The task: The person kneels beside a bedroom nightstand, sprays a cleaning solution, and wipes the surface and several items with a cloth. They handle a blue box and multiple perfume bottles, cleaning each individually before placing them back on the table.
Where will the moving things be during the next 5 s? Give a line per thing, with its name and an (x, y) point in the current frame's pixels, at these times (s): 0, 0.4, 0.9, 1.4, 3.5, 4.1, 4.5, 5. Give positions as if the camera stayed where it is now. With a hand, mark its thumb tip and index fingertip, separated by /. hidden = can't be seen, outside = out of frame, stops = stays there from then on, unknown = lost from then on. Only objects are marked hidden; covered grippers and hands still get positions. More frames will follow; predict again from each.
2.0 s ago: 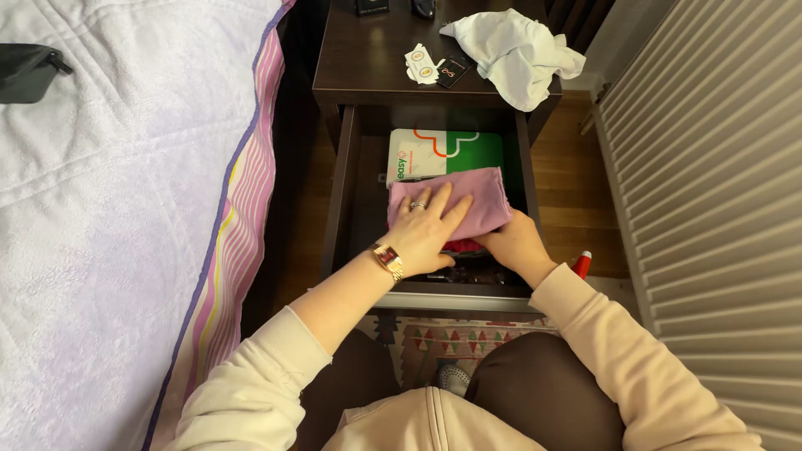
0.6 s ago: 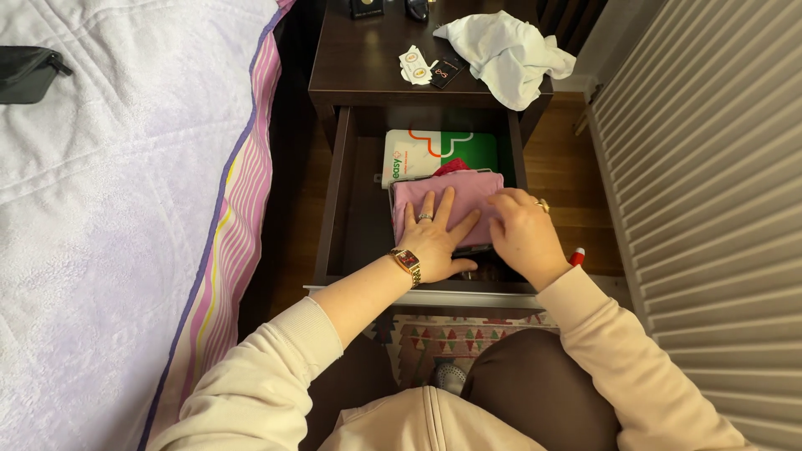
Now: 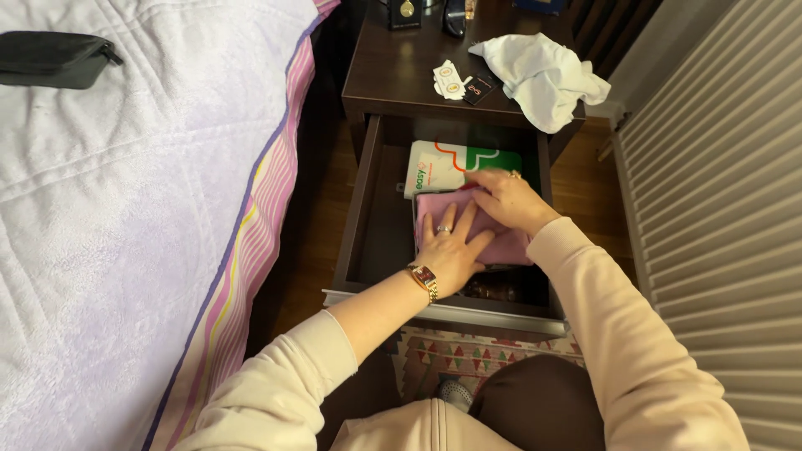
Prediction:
folded pink cloth: (474, 225) (471, 232) (476, 227) (475, 225) (479, 233) (485, 134) stops
dark wooden upper drawer: (449, 253) (449, 253) (449, 253) (449, 253) (449, 253) (449, 253) (449, 253) (445, 232)
left hand: (481, 268)/(490, 233) (468, 288)/(493, 231) (473, 273)/(496, 233) (458, 211)/(408, 174) (491, 279)/(515, 234) (524, 201)/(518, 158) (471, 286)/(459, 244) (451, 282)/(431, 241)
right hand: (473, 193)/(464, 176) (472, 202)/(488, 211) (531, 210)/(528, 201) (547, 239)/(551, 222) unknown

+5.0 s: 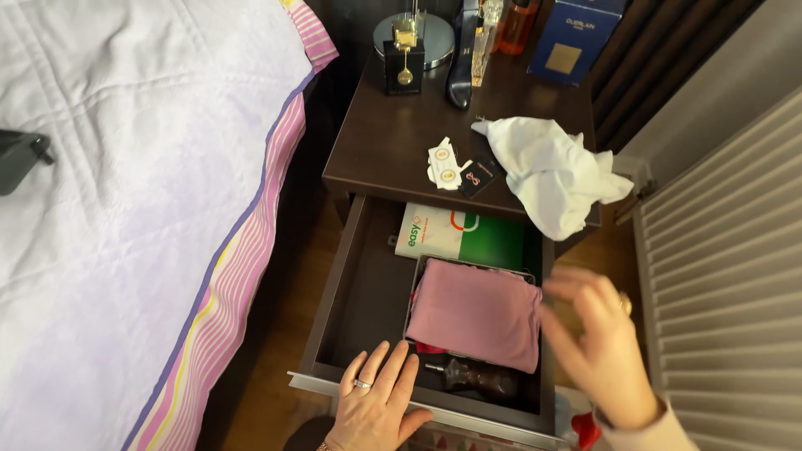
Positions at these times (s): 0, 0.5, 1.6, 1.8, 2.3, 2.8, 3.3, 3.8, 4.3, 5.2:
dark wooden upper drawer: (432, 341) (440, 278) (447, 254) (445, 251) (454, 229) (454, 229) (454, 229) hidden hidden (453, 245)
white cleaning cloth: (551, 170) (536, 162) (565, 147) (553, 146) (552, 156) (552, 170) (558, 170) (553, 165) (545, 140) (561, 166)
black zippered wallet: (19, 159) (19, 159) (19, 159) (19, 159) (19, 159) (19, 159) (19, 159) (19, 159) (19, 159) outside
left hand: (433, 408)/(414, 357) (440, 324)/(427, 280) (446, 293)/(422, 241) (450, 281)/(422, 240) (465, 170)/(449, 129) (455, 198)/(458, 144) (457, 193)/(459, 137) (461, 184)/(456, 129) (452, 157)/(442, 110) (80, 136)/outside
right hand: (541, 309)/(547, 287) (533, 144)/(547, 130) (594, 124)/(590, 141) (584, 124)/(580, 137) (572, 129)/(580, 137) (566, 144)/(581, 143) (569, 134)/(582, 149) (568, 129)/(582, 127) (533, 137)/(563, 107) (439, 255)/(428, 254)

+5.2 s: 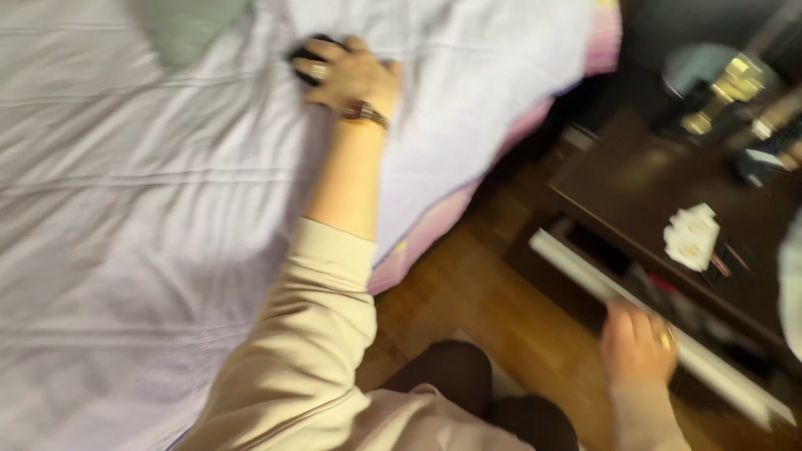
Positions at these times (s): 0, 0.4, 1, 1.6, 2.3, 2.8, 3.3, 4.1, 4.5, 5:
dark wooden upper drawer: (658, 313) (669, 296) (673, 300) stops
dark wooden lower drawer: hidden (608, 308) (620, 331) (583, 338) (580, 340) (582, 341) (590, 326) (601, 316) (624, 324) (624, 324)
black zippered wallet: (328, 60) (359, 59) (672, 277) (603, 351) (576, 319) (677, 330) (677, 330) hidden hidden hidden
white paper tags with round logos: (692, 237) (692, 237) (692, 237) (692, 237) (692, 237) (692, 237) (692, 237) (692, 237) (689, 246) (658, 266)
black tag with pink back: (728, 261) (728, 261) (728, 261) (728, 261) (728, 261) (728, 261) (728, 261) (728, 261) (727, 262) (715, 281)
left hand: (394, 65)/(346, 43) (374, 84)/(367, 46) (608, 297)/(629, 285) (527, 337)/(542, 331) (552, 331)/(553, 334) (534, 317)/(546, 312) (525, 342)/(532, 337) (655, 314)/(694, 270) (664, 295)/(702, 225) (652, 260)/(667, 252)
right hand: (623, 311)/(611, 303) (636, 310)/(634, 279) (588, 361)/(617, 322) (549, 392)/(581, 361) (548, 412)/(568, 373) (552, 416)/(569, 374) (571, 383)/(591, 346) (589, 354)/(598, 328) (668, 301)/(724, 267) (705, 299)/(714, 285)

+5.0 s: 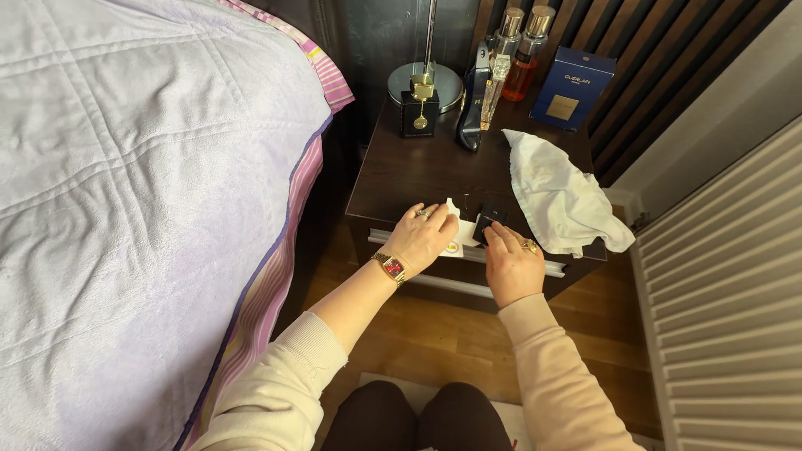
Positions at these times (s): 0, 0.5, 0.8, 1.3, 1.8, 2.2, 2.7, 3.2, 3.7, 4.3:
white paper tags with round logos: (455, 232) (455, 198) (460, 208) (464, 225) (469, 252) (498, 279) (502, 288) (467, 276) (467, 280) (645, 266)
black tag with pink back: (489, 224) (492, 218) (487, 220) (478, 232) (490, 253) (483, 264) (477, 274) hidden hidden (597, 236)
left hand: (449, 230)/(453, 219) (453, 209)/(442, 213) (462, 212)/(456, 220) (462, 227)/(456, 238) (457, 260)/(444, 274) (472, 274)/(451, 286) (478, 231)/(471, 202) (474, 247)/(477, 240) (452, 259)/(459, 253) (444, 303)/(448, 296)
right hand: (488, 241)/(486, 229) (505, 224)/(501, 224) (499, 210)/(487, 219) (476, 219)/(478, 231) (473, 242)/(477, 257) (485, 261)/(491, 273) (501, 272)/(504, 286) (469, 255)/(466, 263) (471, 264)/(469, 276) (633, 263)/(633, 259)

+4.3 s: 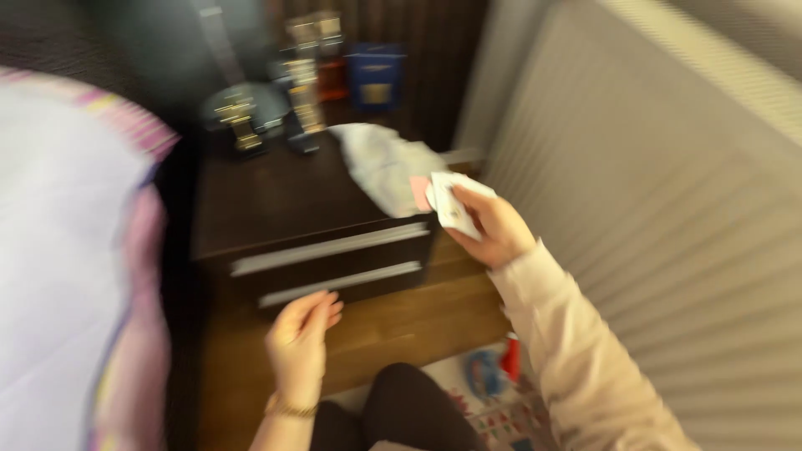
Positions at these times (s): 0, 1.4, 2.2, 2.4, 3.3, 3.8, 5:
white cleaning cloth: (386, 168) (386, 168) (386, 168) (386, 168) (289, 336) (350, 373) (294, 413)
white paper tags with round logos: (457, 203) outside hidden hidden hidden hidden hidden
blue spray bottle with red trigger: (491, 368) (491, 368) (491, 368) (491, 368) (491, 368) (491, 368) (457, 301)
left hand: (326, 302)/(328, 295) (359, 315)/(363, 313) (339, 314)/(340, 306) (333, 313)/(334, 311) (333, 325)/(357, 310) (324, 360)/(341, 342) (298, 417)/(293, 390)
right hand: (449, 204)/(448, 201) outside unknown

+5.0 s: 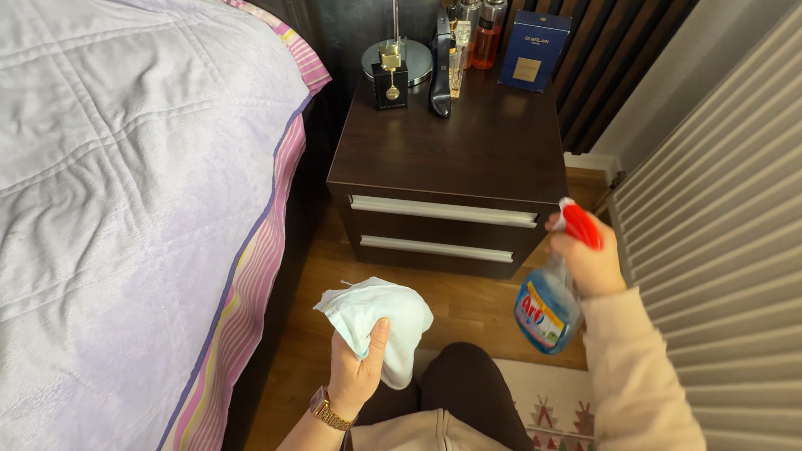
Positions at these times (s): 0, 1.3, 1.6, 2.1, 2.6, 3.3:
white cleaning cloth: (380, 321) (343, 168) (383, 170) (497, 179) (375, 173) (518, 194)
blue spray bottle with red trigger: (556, 288) (506, 281) (529, 330) (497, 303) (509, 306) (508, 311)
left hand: (383, 324)/(384, 303) (388, 151)/(382, 141) (439, 152)/(427, 143) (533, 191)/(544, 175) (404, 175)/(396, 150) (554, 196)/(554, 173)
right hand: (556, 241)/(550, 221) (503, 259)/(501, 234) (523, 315)/(523, 294) (490, 298)/(492, 279) (506, 296)/(519, 288) (501, 309)/(516, 307)

